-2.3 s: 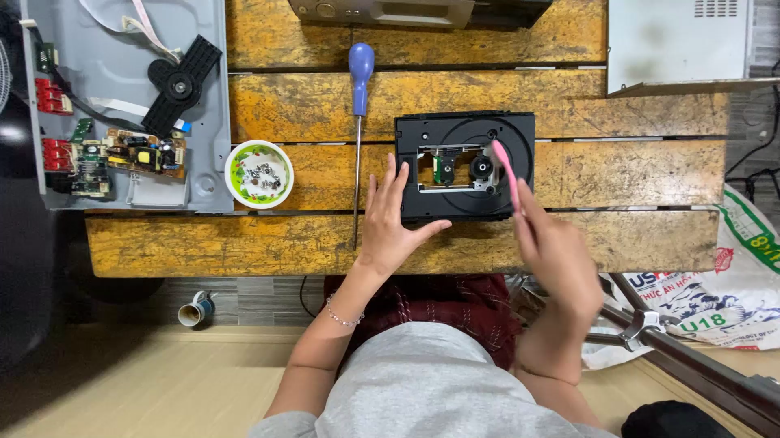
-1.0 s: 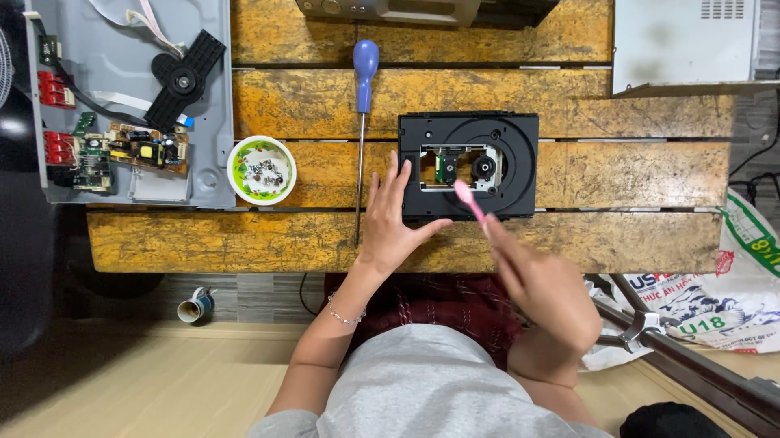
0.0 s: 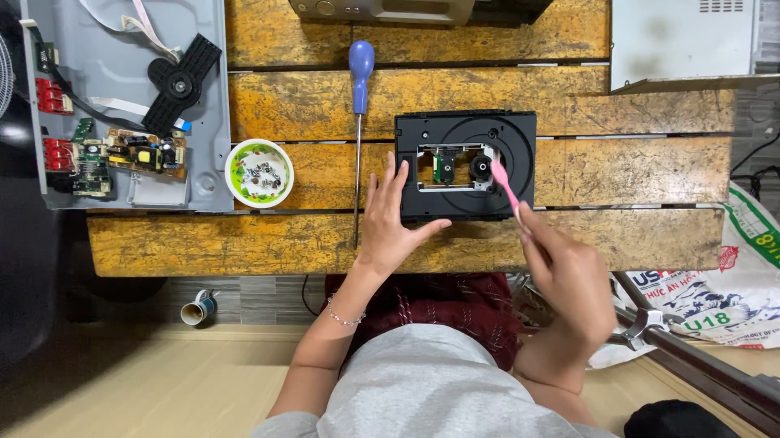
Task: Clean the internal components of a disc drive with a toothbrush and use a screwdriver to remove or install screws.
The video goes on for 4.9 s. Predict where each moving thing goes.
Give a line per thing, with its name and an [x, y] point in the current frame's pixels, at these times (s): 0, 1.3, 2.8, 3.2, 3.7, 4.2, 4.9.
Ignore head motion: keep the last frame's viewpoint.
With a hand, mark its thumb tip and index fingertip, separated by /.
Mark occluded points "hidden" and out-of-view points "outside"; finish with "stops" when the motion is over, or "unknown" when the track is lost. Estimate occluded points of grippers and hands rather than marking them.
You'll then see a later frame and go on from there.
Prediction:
pink toothbrush: [518, 212] [520, 223] [501, 199] [500, 191] [533, 187] [530, 185] [507, 183]
right hand: [524, 235]/[517, 211] [528, 249]/[520, 227] [506, 205]/[475, 194] [513, 202]/[478, 191] [545, 207]/[518, 189] [550, 199]/[515, 189] [524, 196]/[486, 187]

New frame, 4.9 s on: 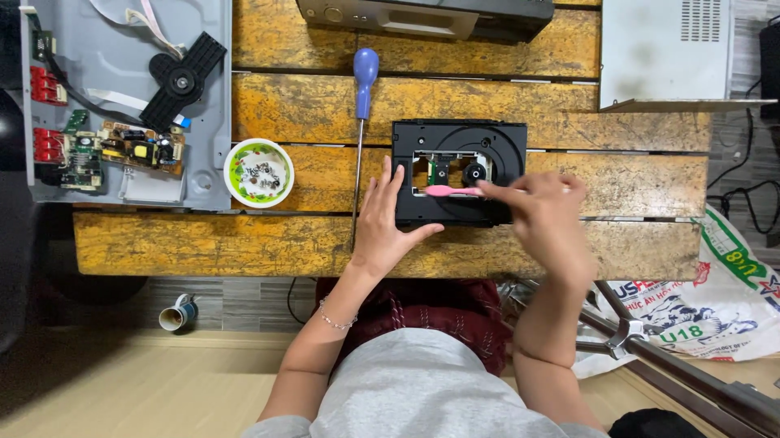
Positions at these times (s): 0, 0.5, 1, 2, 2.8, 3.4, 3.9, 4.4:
pink toothbrush: [500, 192] [530, 194] [529, 195] [462, 203] [420, 189] [443, 225] [434, 223] [459, 239]
left hand: [442, 228]/[401, 166] [442, 230]/[402, 167] [444, 230]/[403, 167] [444, 232]/[400, 168] [428, 221]/[382, 166] [439, 229]/[381, 165] [443, 229]/[386, 165] [437, 231]/[387, 168]
right hand: [516, 206]/[480, 196] [543, 205]/[516, 194] [545, 203]/[515, 192] [487, 218]/[452, 198] [435, 223]/[423, 180] [460, 256]/[440, 220] [447, 249]/[431, 220] [484, 261]/[445, 235]

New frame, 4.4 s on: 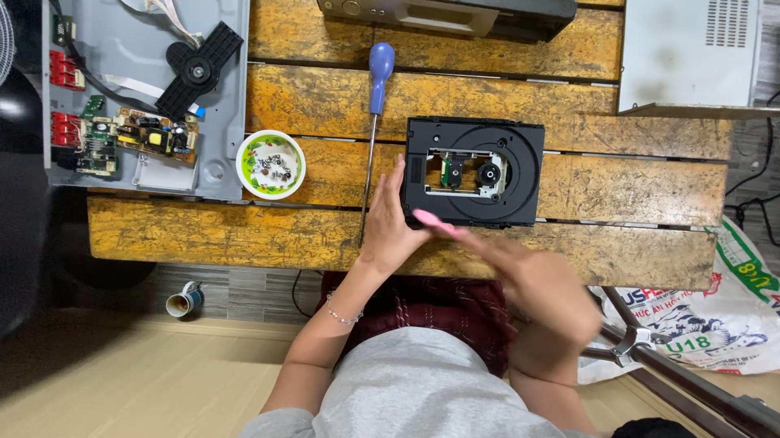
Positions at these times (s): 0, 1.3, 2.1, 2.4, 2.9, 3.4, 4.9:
pink toothbrush: [469, 238] [537, 242] [552, 205] [551, 190] [514, 182] [562, 235] [596, 134]
black disc drive mechanism: [473, 172] [473, 172] [473, 172] [473, 172] [472, 172] [472, 203] [479, 166]
left hand: [447, 230]/[399, 164] [448, 232]/[411, 167] [448, 231]/[414, 167] [451, 228]/[405, 163] [449, 230]/[405, 160] [444, 264]/[424, 211] [439, 224]/[404, 181]
right hand: [494, 262]/[456, 234] [556, 271]/[540, 238] [563, 231]/[558, 200] [516, 202]/[532, 199] [501, 189]/[533, 200] [515, 246]/[539, 215] [574, 152]/[558, 167]

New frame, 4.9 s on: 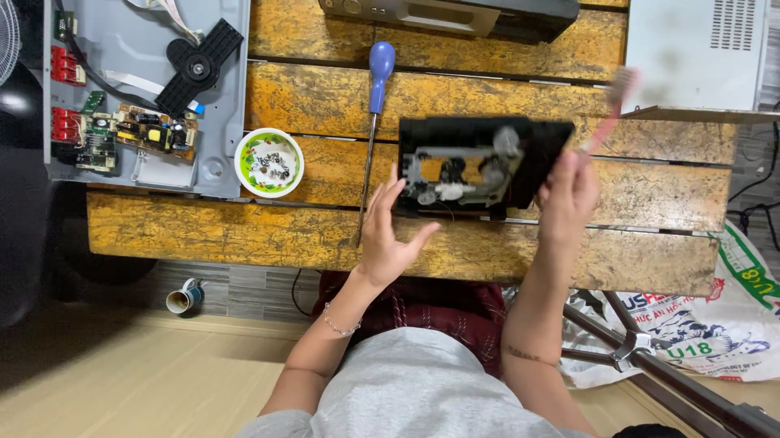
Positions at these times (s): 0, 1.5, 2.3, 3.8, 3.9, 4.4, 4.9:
pink toothbrush: [598, 136] [522, 177] [540, 177] [543, 222] [543, 230] [536, 160] [539, 153]
black disc drive mechanism: [479, 167] [457, 162] stops
left hand: [439, 224]/[404, 181] [434, 217]/[414, 176] stops
right hand: [575, 154]/[559, 169] [514, 219]/[522, 187] [536, 212]/[542, 187] [536, 266]/[542, 232] [539, 277]/[542, 244] [524, 201]/[535, 170] [526, 192]/[537, 162]

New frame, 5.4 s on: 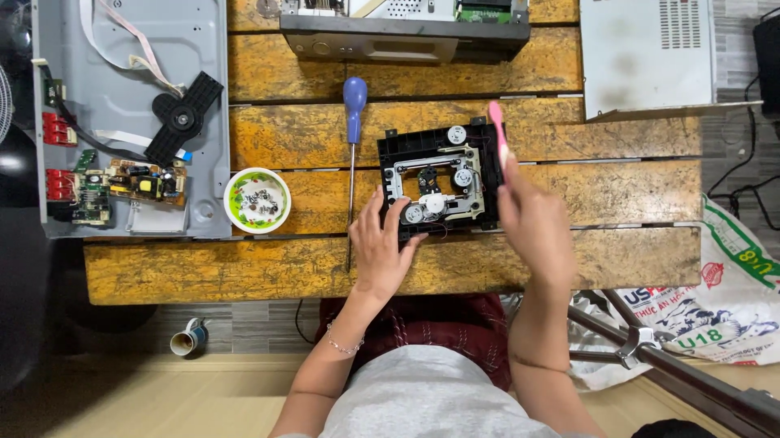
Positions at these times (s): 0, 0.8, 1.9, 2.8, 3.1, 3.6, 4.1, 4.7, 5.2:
pink toothbrush: [503, 155] [515, 186] [544, 212] [529, 149] [554, 134] [551, 120] [494, 127] [495, 91] [487, 95]
right hand: [496, 193]/[499, 166] [512, 228]/[517, 198] [537, 245]/[548, 217] [498, 189]/[505, 196] [524, 173]/[523, 181] [535, 158]/[541, 169] [490, 169]/[495, 161] [480, 140]/[487, 130] [484, 139]/[489, 136]

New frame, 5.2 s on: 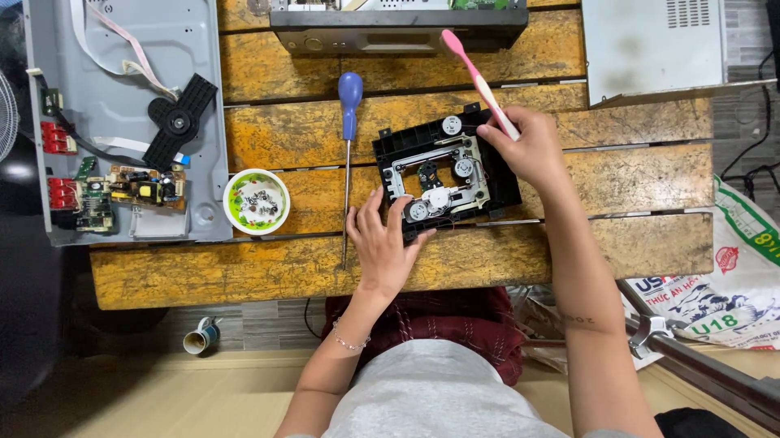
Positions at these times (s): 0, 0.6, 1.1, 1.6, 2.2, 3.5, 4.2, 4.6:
pink toothbrush: [483, 88] [569, 52] [487, 194] [520, 136] [567, 134] [504, 210] [516, 228] [483, 237]
right hand: [481, 133]/[486, 129] [563, 101]/[554, 108] [487, 217]/[491, 193] [505, 172]/[504, 171] [540, 166]/[541, 169] [522, 239]/[504, 210] [542, 261]/[520, 228] [509, 276]/[492, 248]

